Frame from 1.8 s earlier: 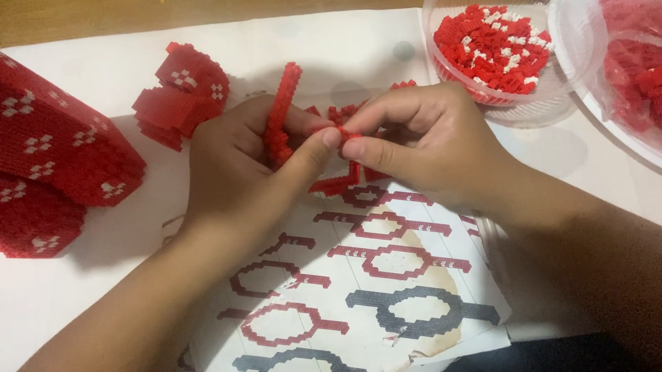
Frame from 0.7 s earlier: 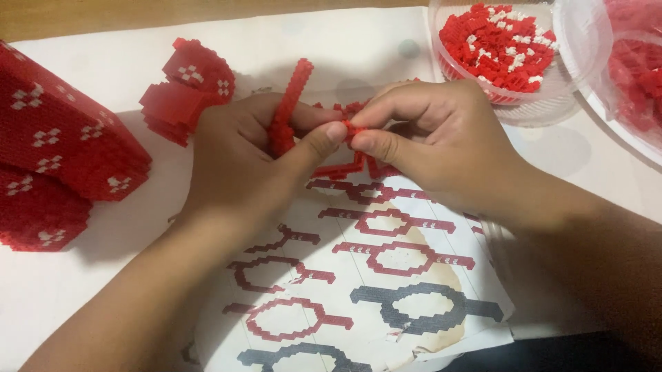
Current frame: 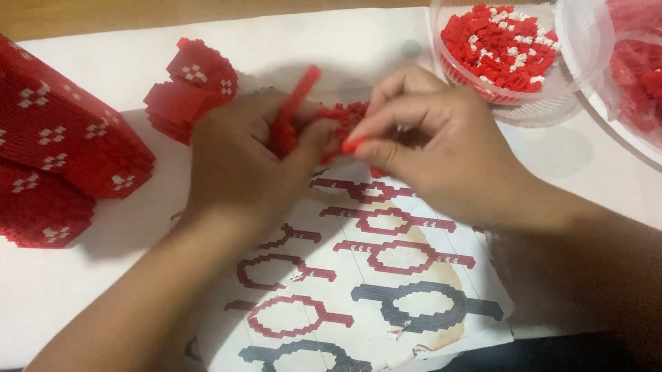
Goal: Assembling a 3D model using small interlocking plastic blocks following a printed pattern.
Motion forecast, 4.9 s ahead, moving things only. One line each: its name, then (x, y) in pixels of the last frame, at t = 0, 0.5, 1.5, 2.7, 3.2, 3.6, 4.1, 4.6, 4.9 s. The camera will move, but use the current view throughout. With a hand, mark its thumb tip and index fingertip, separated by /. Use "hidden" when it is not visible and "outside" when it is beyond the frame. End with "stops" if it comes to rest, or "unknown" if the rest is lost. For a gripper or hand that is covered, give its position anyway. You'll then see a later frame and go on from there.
red block ring assembly with two long arms: (290, 137) (284, 144) (346, 137) (358, 144) (358, 148) (357, 151) (357, 155) (358, 155) (359, 149)
small red block: (353, 146) (387, 78) (386, 90) (368, 115) stops
left hand: (330, 124)/(330, 132) (277, 71)/(311, 109) (344, 139)/(352, 108) (354, 148)/(353, 129) (346, 139)/(356, 139) (341, 135)/(358, 138) (337, 139)/(352, 148) (344, 141)/(355, 148) (350, 156)/(354, 147)
right hand: (354, 150)/(346, 140) (395, 82)/(392, 81) (377, 108)/(374, 86) (369, 125)/(372, 108) (368, 130)/(373, 112) (370, 129)/(374, 113) (366, 133)/(370, 112) (361, 133)/(367, 113) (363, 131)/(363, 108)

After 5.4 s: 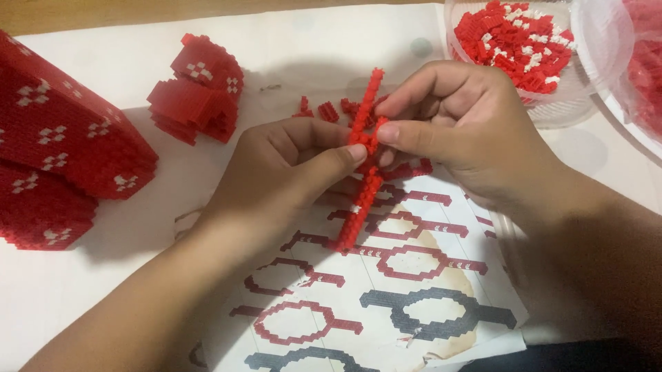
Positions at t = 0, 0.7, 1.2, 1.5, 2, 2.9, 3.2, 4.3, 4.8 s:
red block ring assembly with two long arms: (368, 150) (368, 149) (361, 144) (348, 134) stops
small red block: (382, 123) (380, 121) (370, 103) (361, 101) (363, 115) (366, 120) (364, 126) stops
left hand: (364, 148)/(370, 152) (363, 145)/(371, 149) (353, 136)/(359, 142) (339, 123)/(352, 120) (346, 129)/(353, 133) (346, 131)/(348, 138) (346, 132)/(346, 138) (343, 135)/(349, 115) (344, 132)/(347, 113)
right hand: (380, 133)/(384, 116) (382, 133)/(383, 113) (374, 103)/(378, 91) (363, 100)/(370, 89) (369, 115)/(370, 104) (371, 115)/(370, 105) (369, 124)/(365, 113) stops

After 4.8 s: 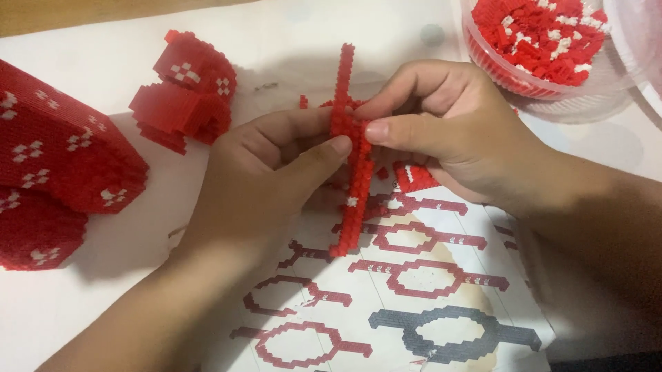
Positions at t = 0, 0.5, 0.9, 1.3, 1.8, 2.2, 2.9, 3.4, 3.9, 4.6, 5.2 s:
red block ring assembly with two long arms: (356, 144) (354, 141) (355, 142) (349, 143) (350, 142) (351, 139) (347, 133) (350, 138) stops
small red block: (363, 130) (364, 126) (362, 127) (360, 134) (362, 131) (363, 128) (360, 125) (362, 120) (363, 119) (371, 115) (369, 121)
left hand: (347, 141)/(350, 116) (344, 141)/(353, 111) (347, 141)/(353, 115) (359, 155)/(355, 115) (359, 153)/(347, 105) (358, 152)/(347, 103) (354, 146)/(345, 82) (364, 173)/(350, 76) (365, 172)/(349, 78) (362, 168)/(340, 91) (361, 170)/(351, 98)
right hand: (371, 131)/(370, 117) (372, 127)/(370, 112) (370, 129)/(368, 111) (364, 141)/(365, 123) (370, 137)/(366, 120) (369, 132)/(367, 114) (368, 129)/(372, 113) (369, 123)/(371, 109) (371, 122)/(375, 112) (379, 117)/(379, 107) (376, 127)/(378, 112)

